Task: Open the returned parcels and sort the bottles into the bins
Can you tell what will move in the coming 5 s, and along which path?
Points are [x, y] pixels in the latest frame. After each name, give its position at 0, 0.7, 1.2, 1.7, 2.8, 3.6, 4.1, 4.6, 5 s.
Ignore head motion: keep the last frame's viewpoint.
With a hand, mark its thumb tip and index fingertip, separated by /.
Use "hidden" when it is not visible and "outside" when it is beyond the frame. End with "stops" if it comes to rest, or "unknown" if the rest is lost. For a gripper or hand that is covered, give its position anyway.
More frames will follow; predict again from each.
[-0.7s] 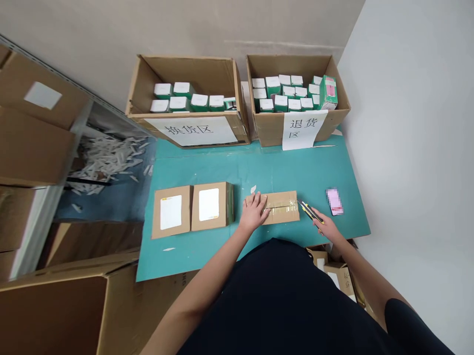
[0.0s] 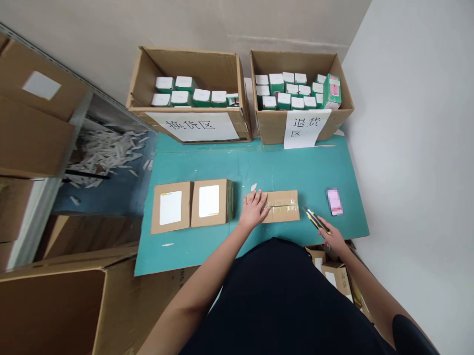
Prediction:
yellow and black utility knife: [318, 222] [298, 197] [288, 175] [304, 205] [311, 215] [312, 222] [310, 227] [310, 231] [315, 218]
left hand: [268, 207]/[267, 194] [254, 207]/[257, 201] [270, 234]/[263, 210] [244, 203]/[244, 194] [267, 222]/[264, 201] [267, 222]/[263, 200] unknown
right hand: [318, 228]/[317, 216] [299, 203]/[298, 198] [287, 179]/[287, 176] [304, 208]/[302, 204] [312, 221]/[309, 208] [313, 227]/[310, 215] [309, 235]/[308, 221] [312, 239]/[309, 225] [316, 223]/[316, 212]

